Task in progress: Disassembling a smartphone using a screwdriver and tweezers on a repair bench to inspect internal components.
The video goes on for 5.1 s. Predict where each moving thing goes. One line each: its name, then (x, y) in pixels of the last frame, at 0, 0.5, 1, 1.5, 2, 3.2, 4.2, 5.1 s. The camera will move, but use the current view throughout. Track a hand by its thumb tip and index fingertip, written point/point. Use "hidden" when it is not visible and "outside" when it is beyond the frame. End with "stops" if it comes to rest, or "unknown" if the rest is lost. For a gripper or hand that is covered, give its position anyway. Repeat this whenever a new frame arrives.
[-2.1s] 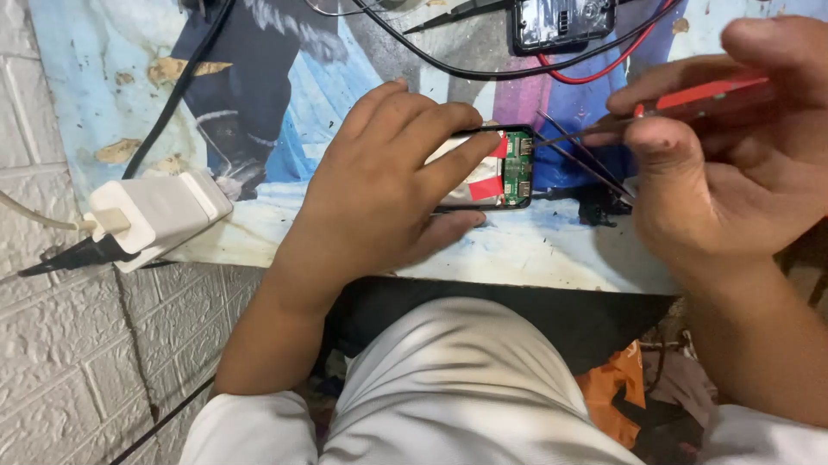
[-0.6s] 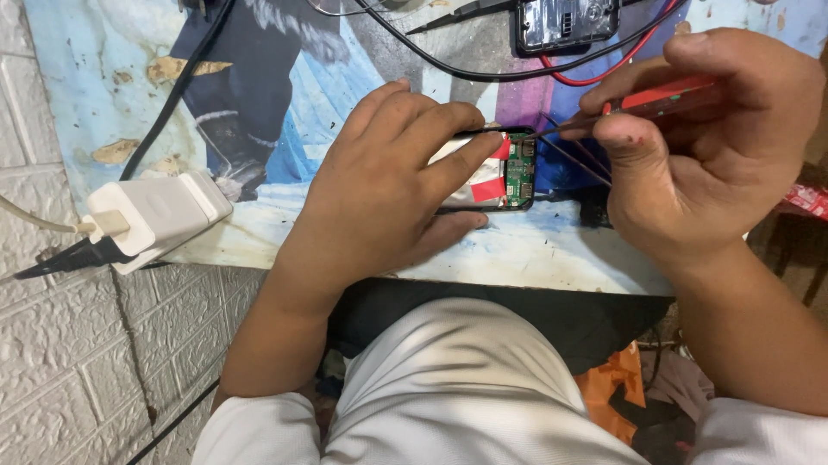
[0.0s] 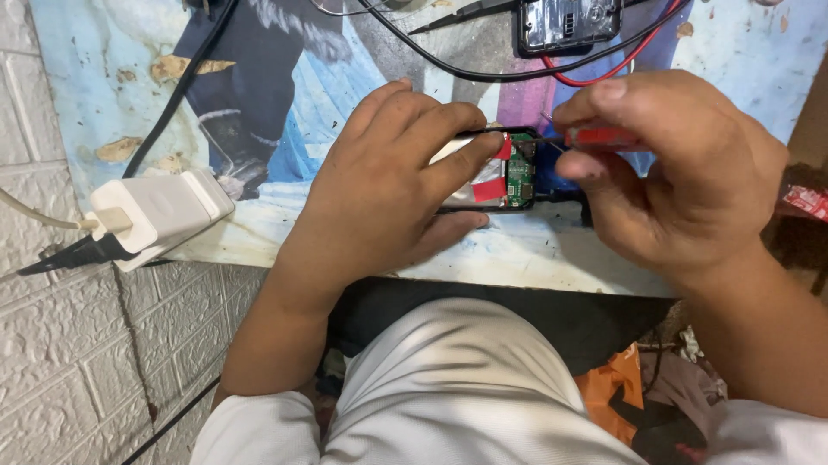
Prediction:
red-handled screwdriver: (589, 137) hidden hidden hidden hidden (543, 148) hidden (537, 149)
right hand: (566, 144)/(607, 94) (598, 134)/(516, 134) (580, 115)/(544, 130) (546, 145)/(534, 136) (521, 151)/(539, 136) (510, 205)/(512, 176) (549, 122)/(533, 151) (533, 135)/(517, 178)

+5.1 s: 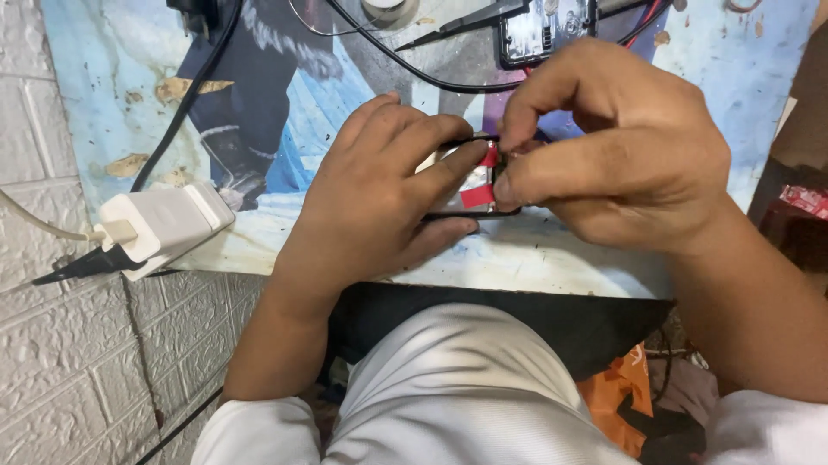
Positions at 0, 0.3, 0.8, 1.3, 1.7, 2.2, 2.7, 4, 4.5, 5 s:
opened black device with battery and green circuit board: (461, 181) (458, 185) (461, 184) (460, 182) (461, 182) (509, 180) (375, 176) (450, 180) stops
red-handled screwdriver: (515, 155) (519, 156) (526, 157) (534, 158) (619, 103) (738, 45) (751, 52) (618, 170) (612, 156) (605, 147)
left hand: (485, 224)/(480, 143) (484, 225)/(489, 138) (484, 223)/(478, 144) (487, 225)/(481, 147) (493, 235)/(480, 145) (477, 145)/(474, 158) (482, 137)/(495, 160) (487, 205)/(477, 148) (489, 205)/(480, 149) (487, 190)/(479, 149)
right hand: (511, 142)/(497, 183) (506, 216)/(501, 160) (541, 146)/(488, 152) (550, 153)/(515, 188) (583, 114)/(635, 49) (747, 40)/(703, 28) outside (627, 158)/(688, 157) (623, 145)/(679, 140) (626, 130)/(677, 130)

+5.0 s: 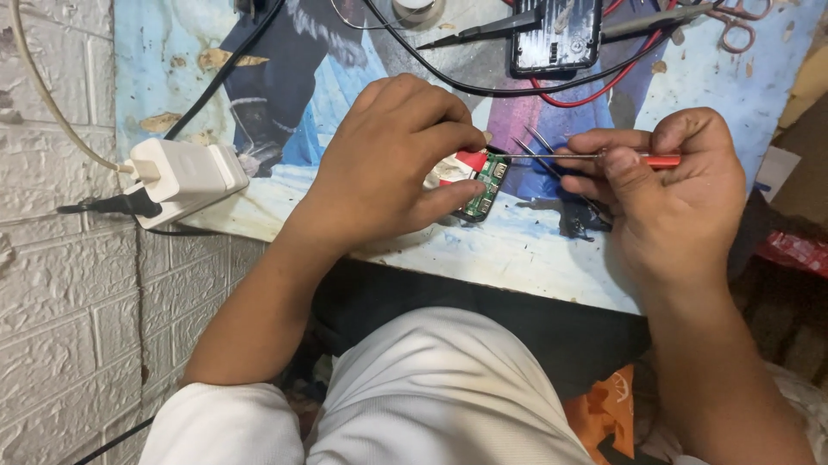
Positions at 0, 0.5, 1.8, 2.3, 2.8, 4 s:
opened black device with battery and green circuit board: (449, 171) (452, 177) (411, 108) (446, 174) stops
red-handled screwdriver: (595, 158) (609, 154) (644, 152) (603, 218) (573, 217) hidden
left hand: (483, 185)/(480, 146) (457, 256)/(484, 138) (379, 133)/(406, 84) (474, 220)/(470, 180) stops
right hand: (615, 142)/(661, 148) (637, 139)/(681, 147) (678, 134)/(721, 146) (595, 219)/(679, 205) (562, 228)/(624, 211) (503, 269)/(508, 240)

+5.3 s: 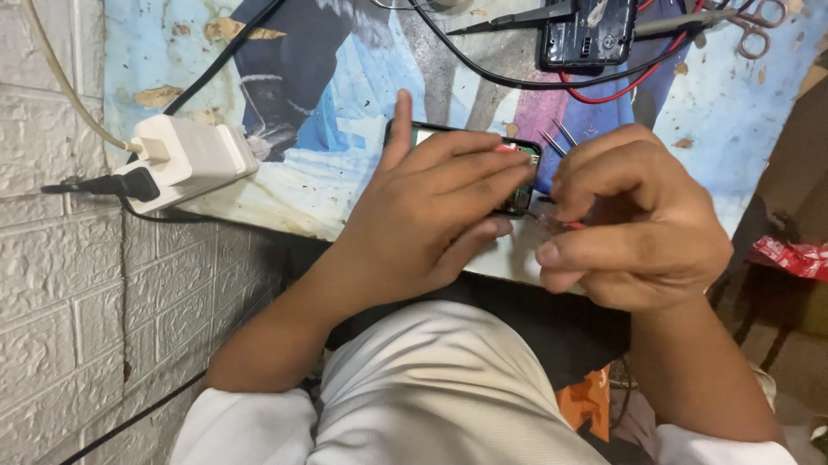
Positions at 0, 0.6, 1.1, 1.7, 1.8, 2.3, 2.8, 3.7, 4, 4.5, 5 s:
opened black device with battery and green circuit board: (468, 158) (405, 134) (513, 159) (477, 167) (476, 167) (486, 172) (487, 170) (485, 166) (485, 163) (511, 197) (484, 167)
red-handled screwdriver: (567, 223) hidden hidden (585, 225) (600, 225) (613, 225) (607, 222) (581, 260) (592, 258) (613, 246) (625, 198)
left hand: (509, 225)/(529, 175) (516, 205)/(512, 214) (534, 210)/(517, 207) (500, 230)/(514, 187) (494, 236)/(499, 195) (506, 217)/(499, 207) (498, 202)/(505, 200) (498, 212)/(511, 198) (495, 213)/(516, 183) (517, 169)/(519, 178) (518, 205)/(519, 122)
right hand: (548, 267)/(541, 252) (561, 228)/(529, 219) (546, 233)/(542, 232) (579, 248)/(604, 218) (599, 245)/(631, 228) (633, 236)/(675, 224) (616, 234)/(647, 222) (566, 283)/(616, 290) (578, 279)/(621, 282) (607, 274)/(651, 273) (621, 211)/(645, 226)

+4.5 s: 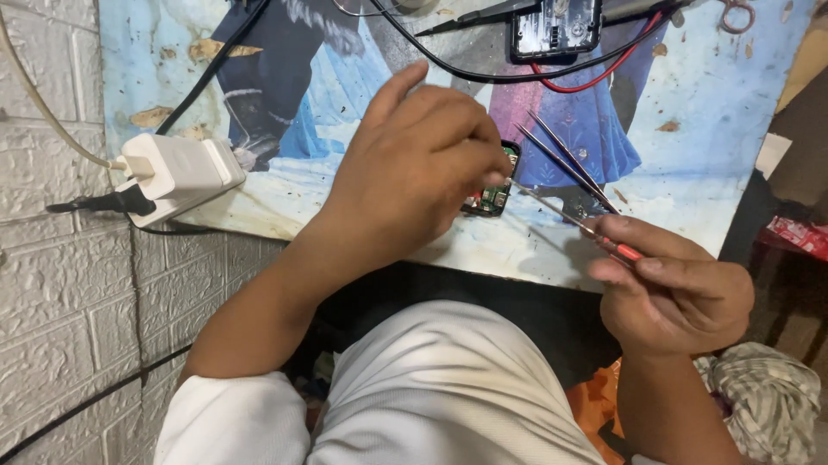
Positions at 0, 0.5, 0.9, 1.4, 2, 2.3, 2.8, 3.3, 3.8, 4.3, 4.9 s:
opened black device with battery and green circuit board: (486, 194) (458, 166) (445, 166) (462, 189) (490, 229) (486, 223) (484, 225) (486, 225) (484, 216) (489, 210) (489, 205)
red-handled screwdriver: (599, 238) (608, 189) (572, 181) hidden hidden hidden (589, 180) (589, 180) (589, 180) hidden hidden
metal tweezers: (572, 164) (572, 164) (572, 164) (572, 164) (572, 164) (572, 164) (572, 164) (572, 164) (572, 164) (535, 160) (553, 161)
left hand: (492, 166)/(492, 174) (496, 202)/(489, 119) (482, 209)/(467, 135) (506, 186)/(459, 101) (471, 173)/(495, 127) (475, 164)/(497, 138) (472, 170)/(493, 149) (467, 148)/(493, 147) (451, 180)/(492, 145) (454, 168)/(478, 138) (461, 166)/(480, 140)
right hand: (592, 267)/(639, 264) (602, 202)/(628, 216) (563, 198)/(574, 197) (515, 211)/(540, 177) (532, 199)/(528, 173) (530, 202)/(529, 177) (520, 211)/(522, 189) (518, 207)/(520, 188) (551, 189)/(547, 181) (544, 173)/(552, 164) (581, 163)/(571, 167)

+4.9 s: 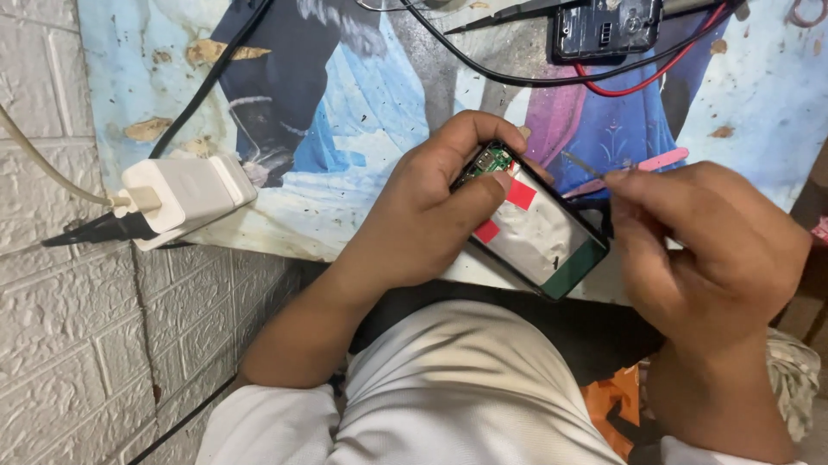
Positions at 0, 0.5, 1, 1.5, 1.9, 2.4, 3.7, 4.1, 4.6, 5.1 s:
opened black device with battery and green circuit board: (528, 223) (517, 224) (522, 222) (521, 220) (519, 217) (520, 218) (523, 245) stops
metal tweezers: (598, 174) (534, 184) (535, 181) (534, 178) (529, 179) (531, 180) (562, 200) stops
left hand: (496, 180)/(518, 152) (526, 190)/(523, 155) (528, 190)/(524, 153) (526, 184)/(524, 152) (523, 183)/(525, 156) (524, 185)/(523, 157) (513, 199)/(533, 189) stops
right hand: (628, 175)/(618, 180) (564, 207)/(550, 196) (563, 204)/(559, 191) (572, 206)/(557, 186) (571, 212)/(549, 190) (556, 206)/(547, 192) (586, 205)/(581, 196) (583, 210)/(574, 200) stops

